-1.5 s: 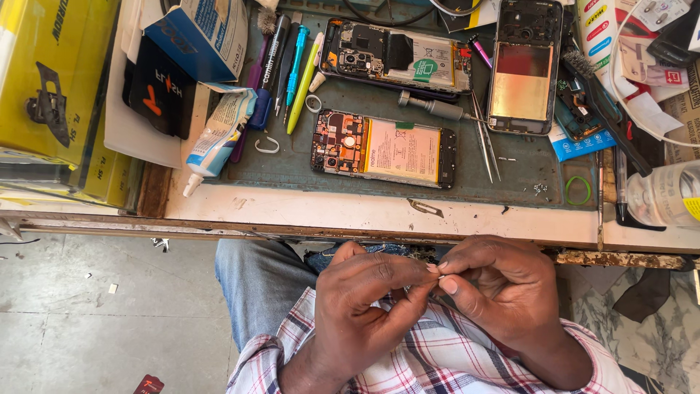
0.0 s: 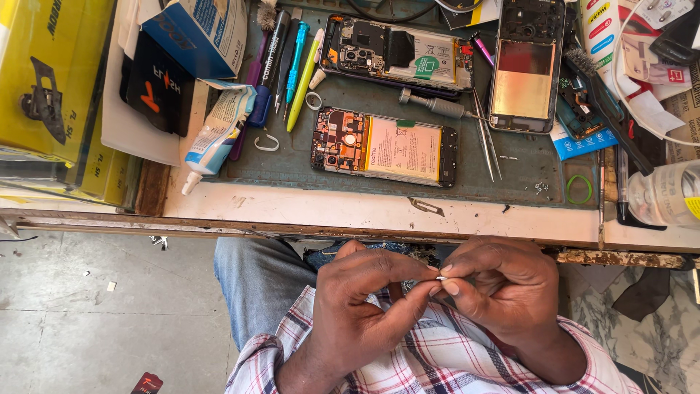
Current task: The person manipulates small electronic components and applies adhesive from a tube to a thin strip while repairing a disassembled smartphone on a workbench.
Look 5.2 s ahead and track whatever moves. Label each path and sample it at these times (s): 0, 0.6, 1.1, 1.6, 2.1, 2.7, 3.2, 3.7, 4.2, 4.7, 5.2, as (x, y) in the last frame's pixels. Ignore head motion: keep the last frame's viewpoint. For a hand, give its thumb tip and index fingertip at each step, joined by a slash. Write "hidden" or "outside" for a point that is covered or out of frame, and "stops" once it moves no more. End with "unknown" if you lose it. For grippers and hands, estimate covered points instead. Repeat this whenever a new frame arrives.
right hand: (452, 287)/(451, 271) (448, 284)/(447, 268) (452, 284)/(449, 268) (451, 285)/(450, 268) (448, 289)/(449, 271) (448, 287)/(449, 270) (451, 286)/(450, 268) (456, 283)/(458, 263) (449, 280)/(456, 258) (450, 282)/(454, 261) (448, 284)/(451, 263)

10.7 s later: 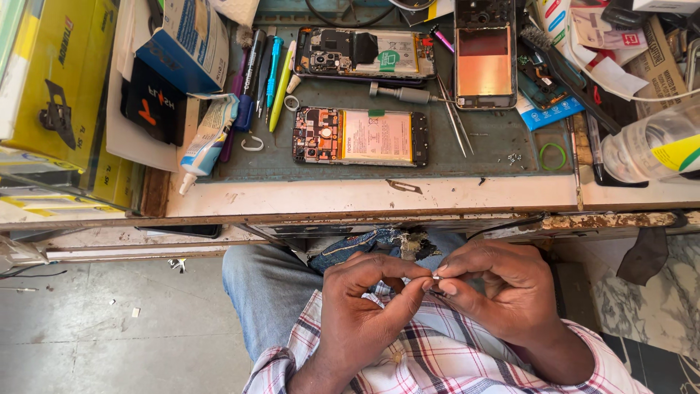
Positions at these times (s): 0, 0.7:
tiny silver and black electronic component: (435, 278) (486, 230)
left hand: (425, 284)/(423, 276) (445, 135)/(447, 127)
right hand: (446, 286)/(447, 272) (491, 239)/(491, 229)

